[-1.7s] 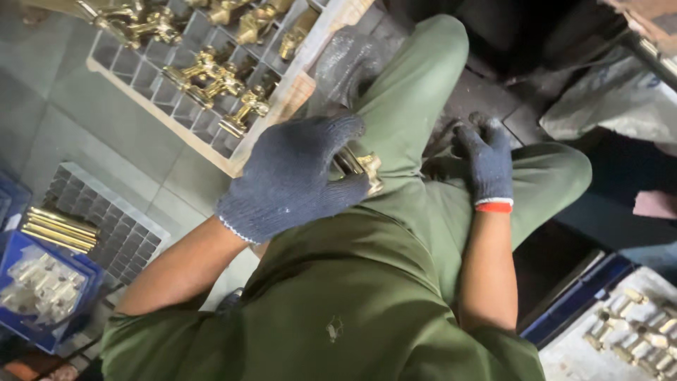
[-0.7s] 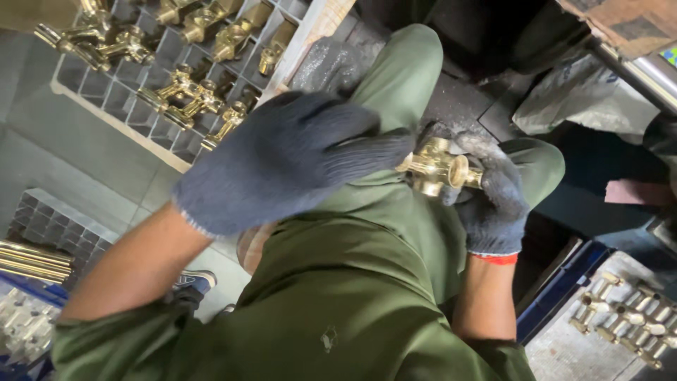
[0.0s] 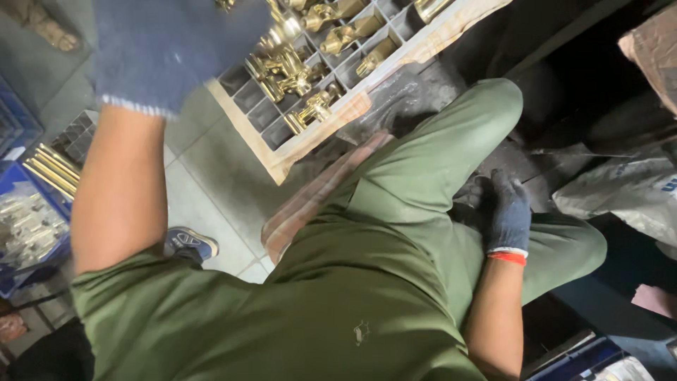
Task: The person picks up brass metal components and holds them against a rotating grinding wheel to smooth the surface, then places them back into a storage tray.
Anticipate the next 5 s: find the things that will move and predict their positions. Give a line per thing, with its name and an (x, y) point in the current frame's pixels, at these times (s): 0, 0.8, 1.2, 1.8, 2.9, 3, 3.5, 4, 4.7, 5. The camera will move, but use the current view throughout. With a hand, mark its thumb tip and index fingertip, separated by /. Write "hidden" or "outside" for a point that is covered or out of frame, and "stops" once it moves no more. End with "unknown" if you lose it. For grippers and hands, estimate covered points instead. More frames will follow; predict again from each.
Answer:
brass cross-shaped faucet body: (389, 126) (251, 9) (254, 17) (251, 19) (263, 33) stops
brass cross-shaped faucet body: (293, 83) (293, 83) (293, 83) (293, 83) (293, 83) (293, 83) (293, 83) (293, 83) (293, 71) (308, 66)
right hand: (498, 173)/(483, 177) (481, 175)/(472, 176) (486, 169)/(476, 171) stops

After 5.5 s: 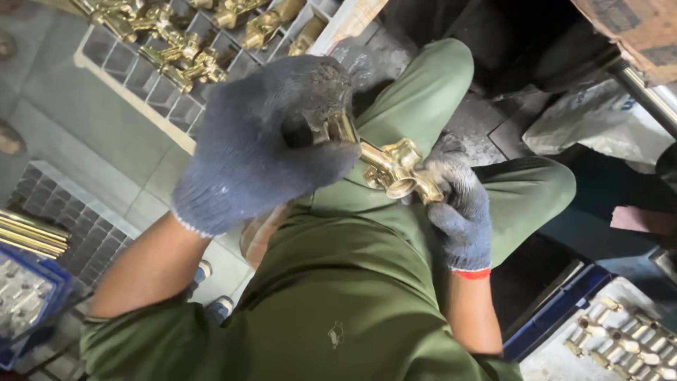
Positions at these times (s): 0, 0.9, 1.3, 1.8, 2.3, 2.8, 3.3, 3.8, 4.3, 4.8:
brass cross-shaped faucet body: (391, 166) (417, 182) (209, 61) (224, 52) (229, 62) (234, 71) (238, 76) (240, 81) (224, 93) (224, 93)
left hand: (346, 149)/(339, 97) (359, 196)/(378, 168) (193, 79)/(167, 58) (207, 60)/(179, 33) (215, 76)/(186, 49) (231, 97)/(200, 67) (238, 97)/(205, 72) (242, 107)/(211, 77) (228, 104)/(204, 80) (227, 106)/(205, 84)
right hand: (434, 212)/(432, 167) (461, 172)/(426, 149) (488, 133)/(477, 128) (472, 131)/(466, 131) (469, 134)/(462, 133) (466, 134)/(457, 137) stops

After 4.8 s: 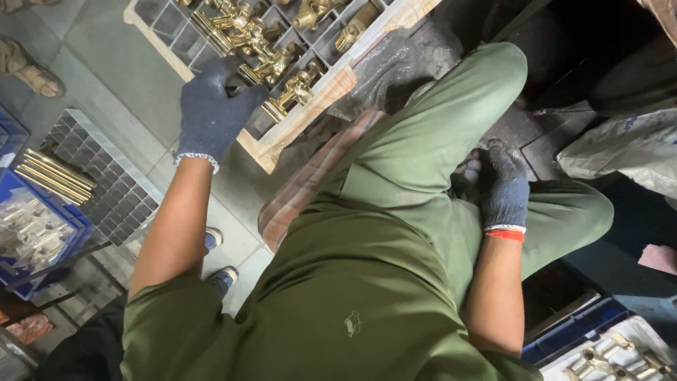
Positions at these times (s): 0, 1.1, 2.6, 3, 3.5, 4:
left hand: (265, 90)/(246, 65) (502, 152)/(509, 162) (489, 128)/(495, 139) (466, 139)/(477, 139) (465, 132)/(469, 139) (472, 115)/(472, 127)
right hand: (493, 148)/(487, 149) (515, 146)/(503, 146) (490, 144)/(472, 148) (486, 165)/(458, 152) (490, 165)/(466, 156) (479, 152)/(456, 148)

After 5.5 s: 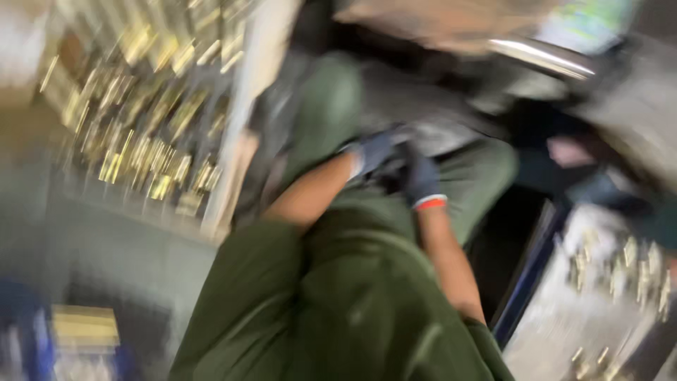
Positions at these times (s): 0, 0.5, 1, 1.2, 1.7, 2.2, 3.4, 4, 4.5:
left hand: (402, 133)/(409, 141) (415, 118)/(420, 132) (423, 114)/(424, 133) (423, 114)/(421, 132) (411, 114)/(417, 127) (370, 139)/(383, 145) (359, 150)/(366, 153) (375, 136)/(380, 136) (383, 158)/(386, 157)
right hand: (405, 155)/(399, 149) (427, 134)/(409, 137) (419, 129)/(413, 139) (419, 126)/(417, 138) (412, 146)/(408, 144) (405, 175)/(414, 155) (245, 191)/(239, 151) (270, 245)/(255, 207) (464, 213)/(452, 189)

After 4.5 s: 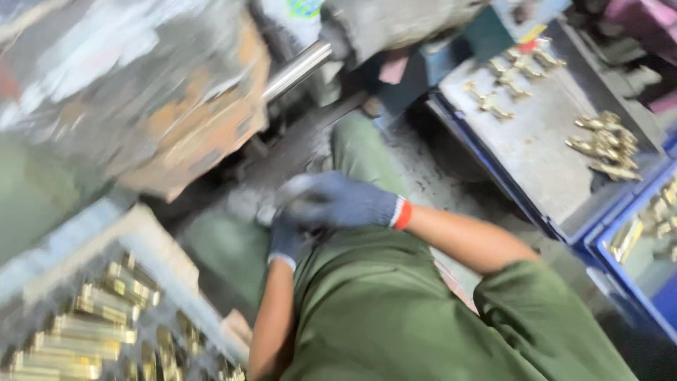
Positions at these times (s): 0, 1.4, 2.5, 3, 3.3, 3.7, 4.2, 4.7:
left hand: (282, 201)/(288, 195) (327, 188)/(330, 191) (318, 177)/(322, 181) (314, 181)/(318, 184) (311, 177)/(317, 180) (314, 178)/(320, 180) (318, 183)/(323, 185) (320, 176)/(324, 182)
right hand: (302, 213)/(289, 200) (460, 176)/(457, 177) (450, 184)/(447, 189) (448, 186)/(446, 189) (447, 183)/(445, 187) (447, 175)/(445, 178) (449, 181)/(446, 183) (445, 176)/(445, 182)

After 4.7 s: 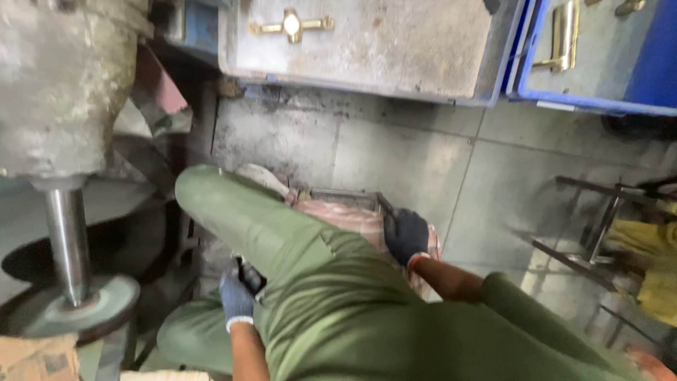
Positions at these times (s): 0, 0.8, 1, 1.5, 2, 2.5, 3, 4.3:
left hand: (234, 264)/(239, 271) (236, 270)/(238, 276) (238, 267)/(237, 277) (242, 263)/(239, 276) (239, 257)/(236, 271) (242, 248)/(246, 252) (239, 238)/(245, 239) (247, 196)/(253, 195)
right hand: (388, 224)/(392, 227) (387, 231)/(390, 230) (387, 233)/(391, 232) (391, 233)/(394, 232) (391, 231)/(393, 230) (400, 228)/(401, 227) (408, 238)/(408, 241) outside

